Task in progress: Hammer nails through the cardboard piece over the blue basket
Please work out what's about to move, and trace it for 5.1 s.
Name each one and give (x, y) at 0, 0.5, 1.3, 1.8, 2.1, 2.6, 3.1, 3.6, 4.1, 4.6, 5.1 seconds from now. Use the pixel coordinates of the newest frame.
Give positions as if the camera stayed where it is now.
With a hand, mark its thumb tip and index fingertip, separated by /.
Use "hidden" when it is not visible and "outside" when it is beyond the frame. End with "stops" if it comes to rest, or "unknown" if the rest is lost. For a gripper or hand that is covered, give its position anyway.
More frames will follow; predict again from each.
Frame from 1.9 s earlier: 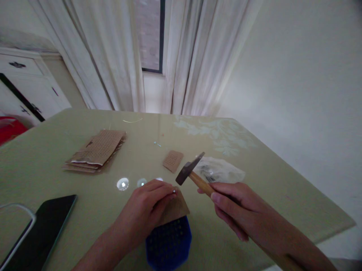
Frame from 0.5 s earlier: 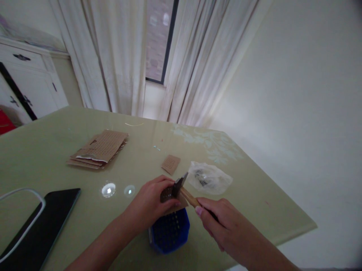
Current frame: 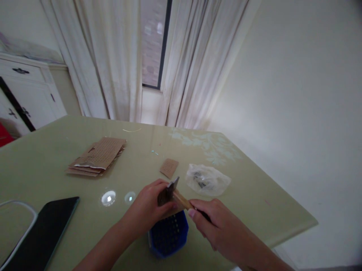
wooden-handled hammer: (184, 202) (189, 183) (176, 170) (173, 156) stops
perforated cardboard piece: (173, 206) (167, 207) (146, 176) (145, 177) (147, 175) (150, 173) (155, 187) (155, 189) (158, 186) (157, 183) (158, 171)
small bunch of steel nails: hidden hidden hidden hidden hidden hidden hidden hidden hidden (143, 192) (128, 178)
left hand: (175, 202)/(175, 197) (155, 223)/(173, 193) (145, 173)/(145, 194) (138, 181)/(144, 174) (140, 180)/(138, 167) (141, 178)/(144, 174) (144, 187)/(151, 182) (144, 186)/(151, 183) (136, 177)/(145, 168) (144, 197)/(145, 201) (129, 179)/(131, 182)
right hand: (189, 209)/(196, 227) (191, 190)/(189, 184) (180, 179)/(177, 172) (158, 167)/(158, 182) (154, 168)/(150, 176) (160, 159)/(159, 171) (152, 180)/(150, 180) (152, 179)/(154, 182) (152, 179)/(158, 180) (155, 179)/(159, 180) (158, 167)/(159, 166)

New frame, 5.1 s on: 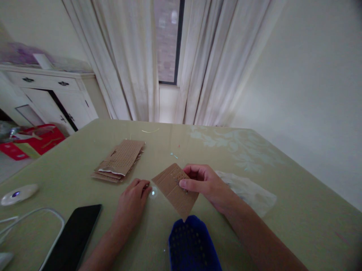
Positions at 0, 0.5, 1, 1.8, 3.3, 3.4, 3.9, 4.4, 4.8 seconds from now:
perforated cardboard piece: (178, 189) (171, 203) (170, 211) (171, 198) (167, 197) (164, 203) (161, 202) (161, 209) (158, 212)
left hand: (148, 187)/(150, 190) (156, 194)/(162, 189) (164, 203)/(166, 206) (142, 187)/(155, 179) (151, 188)/(157, 186) (161, 200)/(165, 196) (159, 204)/(163, 207) (161, 209)/(162, 214) (159, 212)/(157, 218)
right hand: (178, 186)/(179, 181) (176, 199)/(176, 189) (172, 203)/(173, 196) (171, 194)/(178, 185) (177, 199)/(175, 178) (175, 204)/(172, 182) (169, 198)/(171, 196) (168, 203)/(176, 200) (164, 209)/(175, 203)

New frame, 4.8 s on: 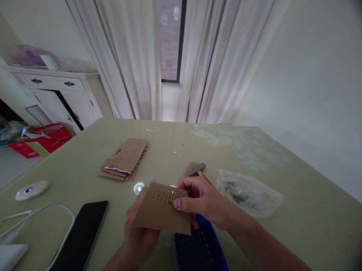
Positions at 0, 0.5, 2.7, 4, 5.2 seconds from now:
perforated cardboard piece: (164, 209) (176, 184) (162, 210) (193, 202) (193, 221)
left hand: (164, 210)/(163, 216) (143, 194)/(153, 188) unknown
right hand: (171, 207)/(181, 201) (182, 187)/(187, 189) (172, 197)/(182, 204) (203, 191)/(200, 192) (200, 201)/(197, 201)

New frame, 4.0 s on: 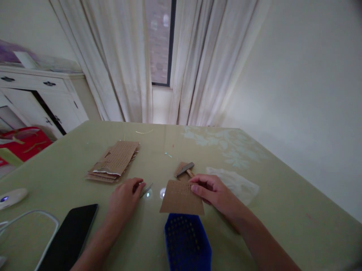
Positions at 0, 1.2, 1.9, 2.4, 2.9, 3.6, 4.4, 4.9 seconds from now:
perforated cardboard piece: (182, 198) (182, 216) (183, 210) (182, 210) (182, 210) (181, 212) stops
left hand: (144, 182)/(144, 183) (174, 232)/(176, 194) (171, 204)/(172, 186) (146, 182)/(143, 186) (136, 185)/(134, 189) (162, 196)/(165, 200) (162, 201)/(165, 203) (166, 202)/(169, 196)
right hand: (189, 185)/(187, 187) (188, 195)/(185, 196) (189, 189)/(190, 194) (198, 181)/(198, 181) (198, 187)/(196, 182) (186, 196)/(189, 197) stops

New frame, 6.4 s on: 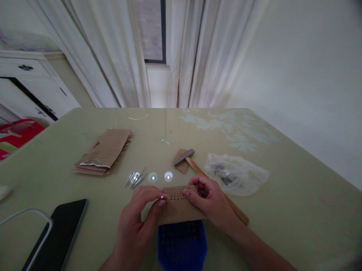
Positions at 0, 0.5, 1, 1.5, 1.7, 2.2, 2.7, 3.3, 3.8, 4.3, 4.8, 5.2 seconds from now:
wooden-handled hammer: (199, 171) (199, 171) (195, 167) (200, 166) (208, 179) (202, 205) (193, 216) (195, 207) (196, 200) (209, 170) (205, 177) (202, 184)
steel nail: (162, 197) (161, 197) (165, 198) (168, 195) (170, 194) (170, 194) hidden hidden hidden (165, 197) stops
steel nail: hidden hidden hidden hidden hidden hidden hidden hidden hidden hidden (138, 171) (161, 195)
left hand: (159, 199)/(164, 200) (160, 199)/(164, 200) (161, 199)/(167, 201) (164, 199)/(170, 199) (164, 199)/(171, 200) (164, 199)/(172, 200) (167, 201)/(174, 203) (171, 207)/(171, 180) (170, 207)/(170, 179) (129, 176)/(130, 179) (137, 175)/(137, 173) (160, 197)/(164, 196)
right hand: (183, 191)/(189, 190) (182, 190)/(190, 191) (195, 173)/(194, 176) (205, 171)/(204, 175) (218, 183)/(213, 192) (219, 220)/(209, 215) (216, 219)/(210, 220) (211, 213)/(206, 215) (206, 200)/(207, 210) (209, 166)/(202, 169) (201, 180)/(194, 178) (191, 194)/(189, 183)

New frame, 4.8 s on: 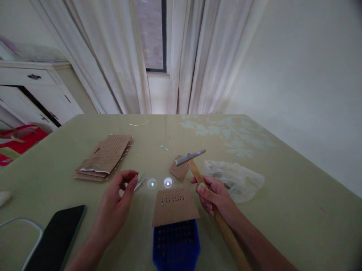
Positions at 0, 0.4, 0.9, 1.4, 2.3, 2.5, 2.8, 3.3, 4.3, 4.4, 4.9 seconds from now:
wooden-handled hammer: (201, 182) (197, 189) (196, 189) (196, 189) (200, 204) (202, 200) (199, 206) (203, 204) (203, 182) (201, 178) (200, 185)
steel nail: (136, 177) (157, 200) (159, 198) (160, 199) (164, 200) (165, 200) (165, 203) (164, 206) stops
left hand: (136, 181)/(135, 178) (157, 202)/(161, 201) (159, 200)/(163, 199) (160, 201)/(163, 201) (163, 200)/(170, 200) (164, 199)/(171, 200) (164, 201)/(170, 202) (171, 213)/(170, 191) (169, 212)/(167, 189) (159, 198)/(160, 184) (128, 182)/(129, 187)
right hand: (197, 185)/(192, 184) (188, 200)/(187, 189) (186, 202)/(185, 190) (186, 201)/(186, 191) (206, 221)/(205, 225) (207, 224)/(203, 222) (205, 229)/(201, 227) (209, 231)/(204, 229) (197, 183)/(193, 185) (197, 177)/(192, 177) (195, 187)/(190, 185)

